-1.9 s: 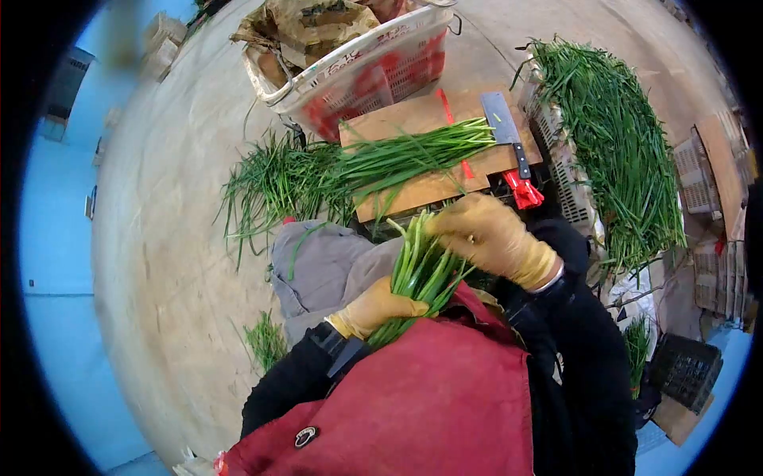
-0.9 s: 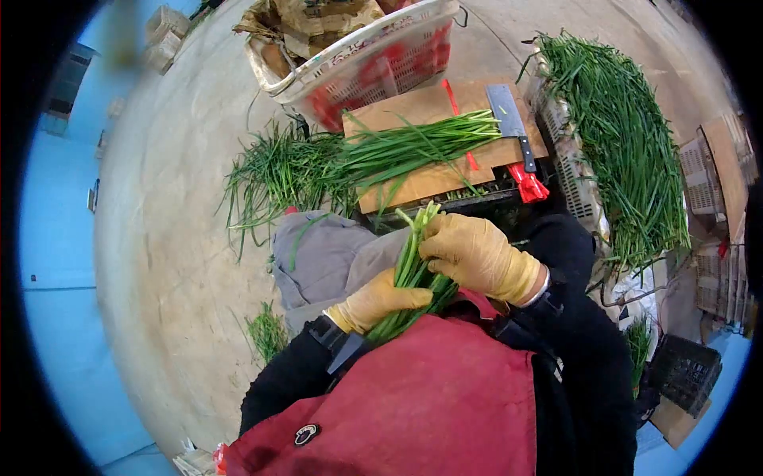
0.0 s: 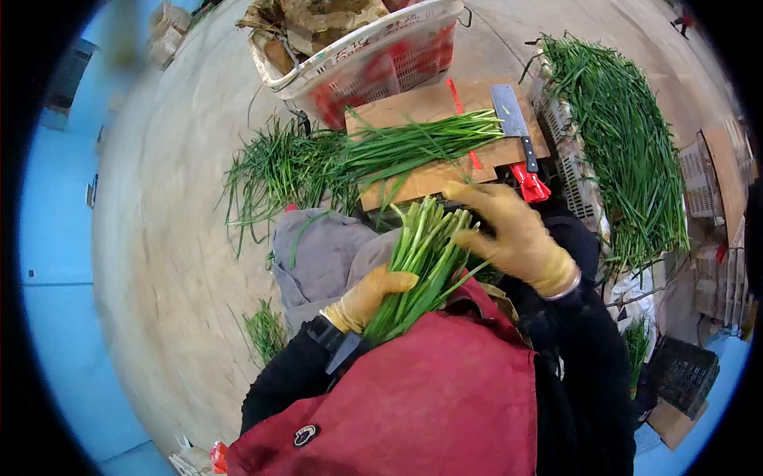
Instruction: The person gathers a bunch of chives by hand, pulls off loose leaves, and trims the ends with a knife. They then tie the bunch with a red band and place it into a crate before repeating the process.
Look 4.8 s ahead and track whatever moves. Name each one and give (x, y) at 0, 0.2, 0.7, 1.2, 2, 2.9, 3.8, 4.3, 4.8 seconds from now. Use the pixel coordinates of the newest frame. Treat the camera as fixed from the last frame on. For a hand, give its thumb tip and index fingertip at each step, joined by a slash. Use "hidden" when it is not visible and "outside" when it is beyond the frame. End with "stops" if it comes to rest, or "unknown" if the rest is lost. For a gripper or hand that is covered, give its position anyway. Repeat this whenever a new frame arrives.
bunch of green chives: (417, 271) (410, 273) (406, 275) (408, 271) (385, 270) (317, 347) (321, 329) (323, 324) (315, 329)
gray wiping cloth: (334, 256) (334, 256) (334, 256) (334, 256) (334, 256) (268, 259) (299, 239) (333, 248) (351, 263)
loose chive leaf: hidden hidden (417, 230) (524, 197) hidden hidden hidden hidden hidden
left hand: (416, 279)/(437, 261) (405, 274)/(426, 264) (401, 267)/(426, 259) (389, 268)/(416, 262) (384, 307)/(408, 269) (322, 319)/(326, 294) (326, 313)/(335, 299) stops
right hand: (463, 237)/(456, 192) (441, 236)/(432, 196) (436, 242)/(423, 237) (556, 222)/(550, 214) (422, 198)/(409, 184) (331, 308)/(307, 308) (326, 266)/(316, 265) (353, 225)/(343, 225) (370, 248)/(382, 248)

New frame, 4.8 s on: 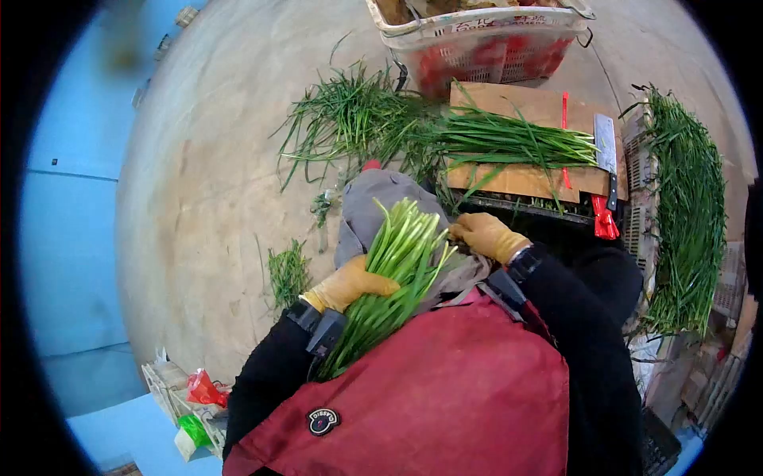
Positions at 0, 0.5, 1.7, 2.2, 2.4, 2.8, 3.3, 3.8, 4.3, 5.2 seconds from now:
bunch of green chives: (379, 297) (394, 291) (407, 277) (402, 277) (403, 279) (407, 279) (401, 276) (401, 276) (398, 276) (386, 274)
gray wiping cloth: (432, 238) (380, 202) stops
single chive stalk: hidden hidden hidden hidden hidden hidden (451, 243) (453, 239) (451, 238) (452, 225)
left hand: (397, 287)/(409, 266) (411, 286)/(422, 255) (418, 292)/(426, 249) (414, 291)/(423, 255) (413, 294)/(424, 254) (415, 291)/(428, 254) (402, 289)/(415, 247) (406, 290)/(419, 249) (404, 291)/(418, 252) (385, 288)/(404, 248)
right hand: (452, 228)/(460, 231) (447, 255)/(430, 247) (468, 229)/(448, 202) (469, 237)/(456, 224) (491, 223)/(479, 213) (466, 237)/(457, 235) (467, 229)/(463, 235) (476, 228)/(471, 228) (490, 214)/(483, 232) (486, 189)/(481, 206)

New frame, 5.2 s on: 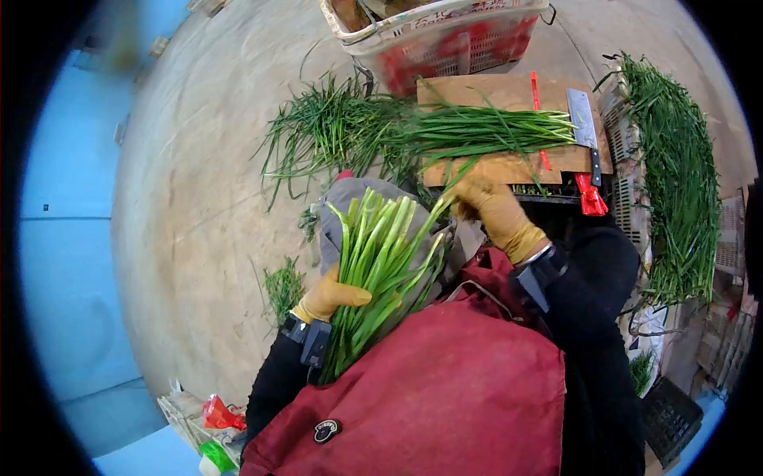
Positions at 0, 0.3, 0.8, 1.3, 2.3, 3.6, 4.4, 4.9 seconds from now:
bunch of green chives: (367, 283) (357, 284) (357, 281) (358, 273) (369, 274) (421, 283) (432, 261) (408, 267)
single chive stalk: (427, 226) (473, 209) (523, 209) (509, 130) hidden hidden hidden hidden
left hand: (367, 298)/(383, 255) (356, 298)/(371, 253) (354, 299)/(362, 256) (354, 296)/(370, 250) (365, 293)/(381, 242) (441, 276)/(462, 251) (453, 268)/(447, 225) (417, 275)/(449, 252)
right hand: (456, 186)/(454, 203) (546, 159)/(535, 167) (590, 168)/(583, 168) (597, 140)/(586, 135) (443, 235)/(438, 233) (483, 176)/(468, 145) (457, 232)/(447, 221) (451, 221)/(444, 208)

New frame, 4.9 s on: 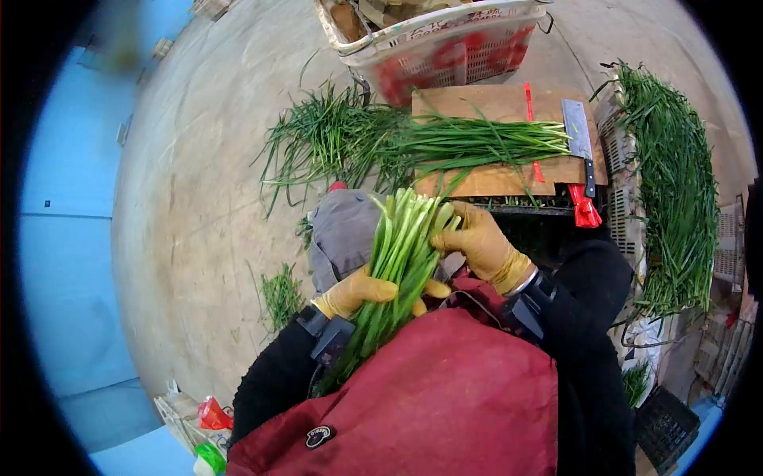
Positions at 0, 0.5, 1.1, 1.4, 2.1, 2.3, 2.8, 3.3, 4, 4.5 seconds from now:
bunch of green chives: (391, 280) (348, 282) (339, 316) (337, 306) (342, 306) (338, 321) (342, 307) (327, 302) (354, 297) (354, 295)
gray wiping cloth: (348, 236) (411, 261) (357, 244) (384, 243) (379, 241) (353, 251) (339, 235) stops
loose chive leaf: hidden hidden hidden hidden hidden hidden (378, 241) (486, 249) hidden hidden
left hand: (396, 288)/(431, 266) (347, 280)/(381, 264) (359, 301)/(373, 285) (354, 301)/(369, 280) (356, 290)/(372, 272) (358, 297)/(374, 279) (354, 296)/(377, 278) (329, 294)/(356, 272) (360, 295)/(386, 262) (359, 292)/(388, 260)
right hand: (434, 236)/(429, 222) (453, 245)/(450, 235) (383, 253)/(376, 243) (423, 200)/(407, 203) (411, 251)/(408, 229) (393, 262)/(379, 256) (395, 250)/(384, 241) (513, 250)/(517, 244) (407, 258)/(395, 247) (408, 261)/(395, 249)

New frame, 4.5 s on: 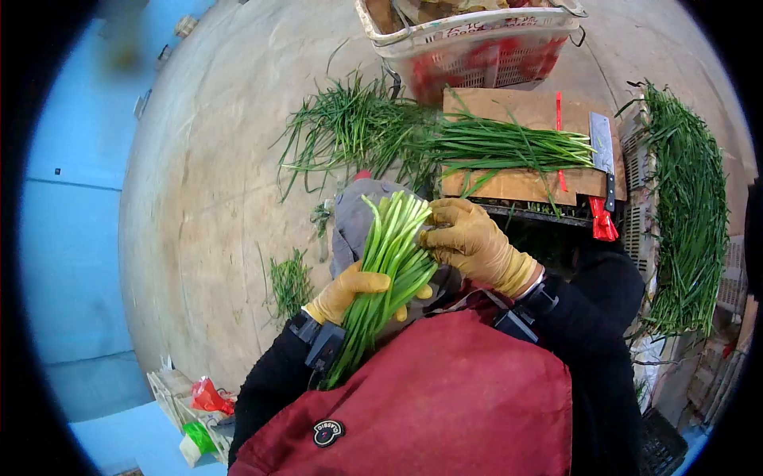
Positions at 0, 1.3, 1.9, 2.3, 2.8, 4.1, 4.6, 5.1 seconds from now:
bunch of green chives: (381, 283) (403, 279) (453, 251) (448, 268) (451, 258) (450, 262) (449, 261) (456, 270)
left hand: (389, 280)/(417, 251) (421, 295)/(437, 260) (462, 285)/(447, 188) (448, 291)/(471, 268) (461, 296)/(468, 263) (455, 300)/(462, 257) (452, 298)/(458, 258) (460, 307)/(469, 265)
right hand: (437, 254)/(426, 241) (478, 206)/(469, 203) (475, 219)/(463, 179) (490, 219)/(461, 183) (534, 185)/(526, 184) (499, 245)/(499, 242) (538, 231)/(535, 221) (503, 261)/(503, 253)

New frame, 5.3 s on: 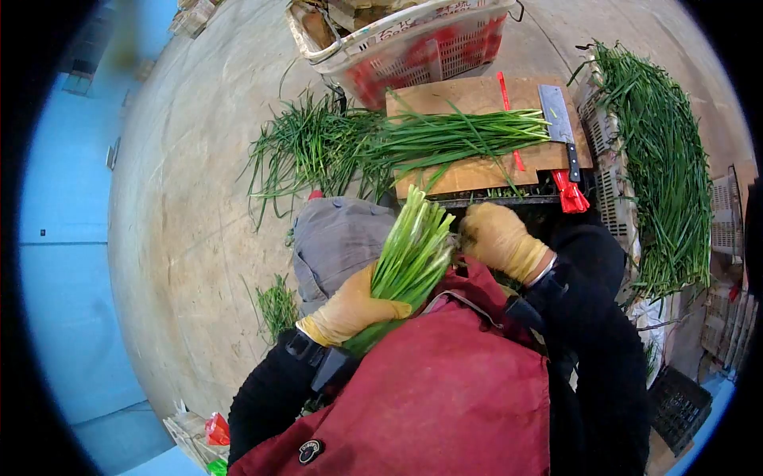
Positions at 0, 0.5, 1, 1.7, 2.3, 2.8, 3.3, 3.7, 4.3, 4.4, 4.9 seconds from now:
bunch of green chives: (403, 274) (387, 271) (371, 268) (406, 272) (406, 272) (387, 264) (420, 275) (368, 340) (476, 228) (491, 217) (563, 155)
left hand: (413, 311)/(419, 265) (398, 304)/(405, 259) (380, 300)/(380, 257) (413, 311)/(415, 265) (408, 312)/(412, 264) (393, 285)/(403, 254) (412, 266)/(429, 271) (488, 248)/(510, 171) (372, 298)/(386, 260) (335, 278)/(343, 258) (537, 245)/(527, 47)
right hand: (466, 242)/(470, 236) (450, 247)/(439, 238) (481, 243)/(477, 250) (426, 220)/(416, 209) (455, 202)/(449, 209) (442, 266)/(419, 238) (424, 222)/(397, 191) (431, 232)/(411, 202) (634, 132)/(615, 99) (674, 135)/(656, 101) (644, 86)/(637, 54)

